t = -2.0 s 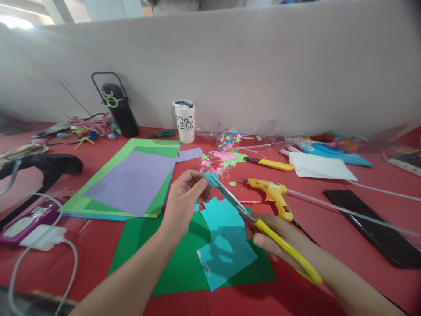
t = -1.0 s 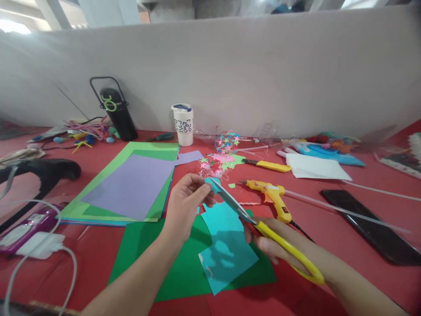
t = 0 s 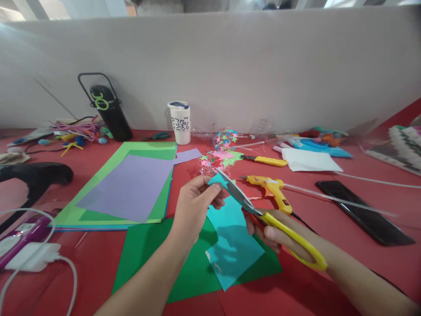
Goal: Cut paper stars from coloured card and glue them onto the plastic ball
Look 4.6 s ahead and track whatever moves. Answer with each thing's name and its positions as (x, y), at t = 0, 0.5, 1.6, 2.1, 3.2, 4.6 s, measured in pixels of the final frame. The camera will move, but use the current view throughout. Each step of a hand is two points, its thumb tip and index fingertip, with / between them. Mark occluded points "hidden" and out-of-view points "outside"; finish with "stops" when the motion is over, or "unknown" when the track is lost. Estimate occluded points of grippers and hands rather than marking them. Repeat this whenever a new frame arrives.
yellow-handled scissors: (266, 218) (266, 222) (268, 225) (266, 225) (279, 203) (266, 223)
small turquoise card star cutout: (218, 183) (219, 182) (221, 182) (221, 183) (253, 220) (221, 175)
left hand: (223, 184)/(222, 191) (224, 184)/(222, 191) (225, 185)/(224, 193) (226, 185)/(222, 187) (257, 224)/(248, 221) (219, 182)/(217, 186)
right hand: (263, 229)/(254, 237) (258, 230)/(259, 242) (257, 230)/(267, 240) (252, 229)/(263, 238) (258, 216)/(263, 224) (254, 233)/(266, 238)

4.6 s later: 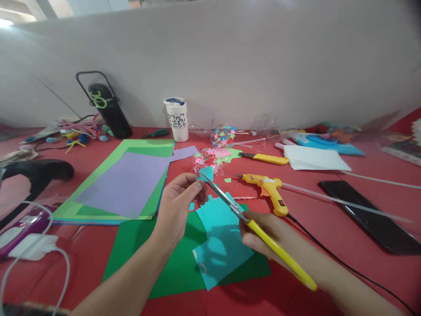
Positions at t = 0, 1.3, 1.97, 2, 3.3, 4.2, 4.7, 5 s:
left hand: (204, 181)/(203, 185) (205, 182)/(202, 191) (206, 182)/(204, 192) (206, 182)/(204, 192) (202, 182)/(201, 186) (207, 186)/(206, 192) stops
right hand: (236, 235)/(252, 240) (236, 239)/(249, 245) (236, 234)/(253, 243) (236, 234)/(253, 244) (243, 236)/(257, 243) (244, 238)/(251, 243) (239, 235)/(250, 247) (237, 234)/(249, 247)

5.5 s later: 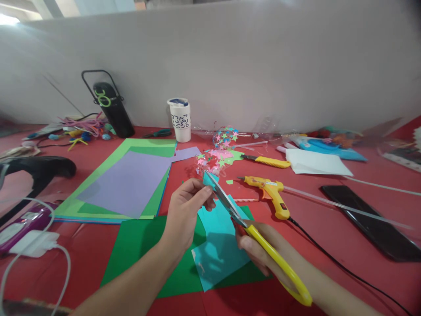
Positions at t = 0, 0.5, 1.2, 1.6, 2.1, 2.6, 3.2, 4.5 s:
yellow-handled scissors: (251, 230) (251, 230) (252, 231) (252, 230) (254, 230) (254, 232) (263, 231) (257, 231)
left hand: (211, 187)/(208, 196) (211, 187)/(208, 196) (210, 187)/(207, 195) (211, 185)/(209, 191) (209, 183)/(205, 184) (205, 182)/(203, 183) (209, 186)/(205, 190) (206, 181)/(203, 187)
right hand: (240, 235)/(253, 250) (238, 234)/(252, 251) (237, 232)/(251, 246) (237, 230)/(253, 243) (235, 230)/(253, 240) (237, 241)/(252, 245) (249, 239)/(264, 248) (246, 237)/(259, 250)

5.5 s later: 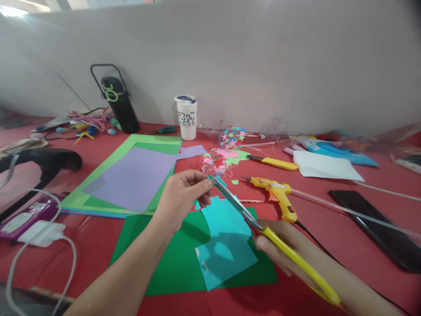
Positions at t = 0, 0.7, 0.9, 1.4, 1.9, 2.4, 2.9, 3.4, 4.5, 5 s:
left hand: (216, 180)/(212, 185) (216, 181)/(212, 185) (215, 181)/(210, 186) (215, 181)/(210, 186) (214, 182)/(210, 187) (214, 182)/(210, 187) (213, 179)/(211, 184) (220, 184)/(216, 190) (223, 189)/(221, 197) (224, 188)/(221, 197)
right hand: (249, 238)/(272, 252) (250, 234)/(267, 253) (250, 233)/(266, 250) (251, 233)/(268, 252) (252, 236)/(270, 253) (253, 232)/(271, 251) (251, 237)/(266, 250) (253, 241)/(261, 248) (253, 241)/(261, 252) (251, 239)/(263, 255)

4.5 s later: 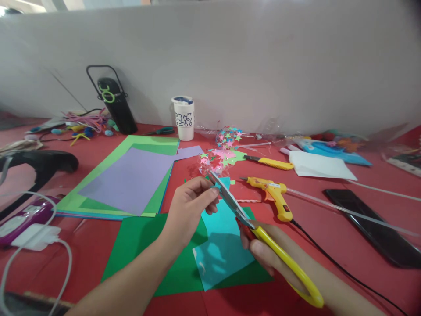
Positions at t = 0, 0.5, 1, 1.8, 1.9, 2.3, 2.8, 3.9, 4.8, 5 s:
yellow-handled scissors: (259, 232) (258, 233) (259, 235) (278, 205) (279, 204) (281, 201) (277, 205) (253, 210) (258, 210) (270, 199)
small turquoise card star cutout: (216, 186) (217, 187) (218, 188) (248, 227) (251, 226) (249, 221) (248, 225) (211, 195) (222, 200) (225, 201)
small turquoise card square: hidden hidden hidden hidden hidden hidden hidden hidden (239, 220) (250, 203)
left hand: (219, 189)/(216, 198) (220, 189)/(217, 198) (220, 189)/(217, 198) (256, 227)/(245, 231) (255, 224)/(247, 232) (253, 221)/(245, 223) (250, 229)/(243, 225) (212, 194)/(210, 197) (233, 207)/(230, 211) (225, 199)/(225, 204)
right hand: (248, 240)/(257, 251) (246, 239)/(258, 254) (243, 242)/(258, 255) (248, 220)/(254, 231) (251, 221)/(256, 230) (252, 214)/(265, 235) (251, 220)/(259, 233) (250, 212)/(255, 211) (243, 213)/(251, 212) (257, 207)/(264, 203)

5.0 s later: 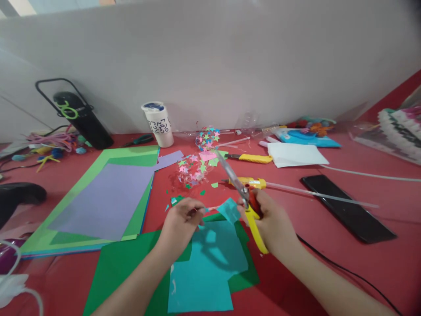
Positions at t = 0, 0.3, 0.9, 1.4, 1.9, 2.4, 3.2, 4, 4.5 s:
yellow-handled scissors: (247, 203) (252, 201) (237, 214) (249, 206) (250, 206) (240, 228) (236, 241) stops
small turquoise card star cutout: (206, 211) (200, 200) (200, 200) (200, 200) (200, 200) (200, 200) hidden hidden hidden
small turquoise card square: (229, 210) (231, 210) (225, 227) (220, 220) (218, 220) (178, 189) (185, 196) stops
left hand: (205, 209)/(206, 213) (199, 201)/(203, 204) (221, 225)/(217, 222) (226, 226)/(220, 228) (226, 228)/(224, 229) (184, 195)/(182, 201) (191, 206)/(190, 207) stops
right hand: (236, 212)/(242, 207) (239, 205)/(244, 202) (230, 221)/(238, 217) (225, 219)/(234, 214) (224, 220)/(232, 218) (225, 244)/(235, 241) (223, 258)/(238, 264) (223, 257)/(238, 263) (223, 257)/(234, 263)

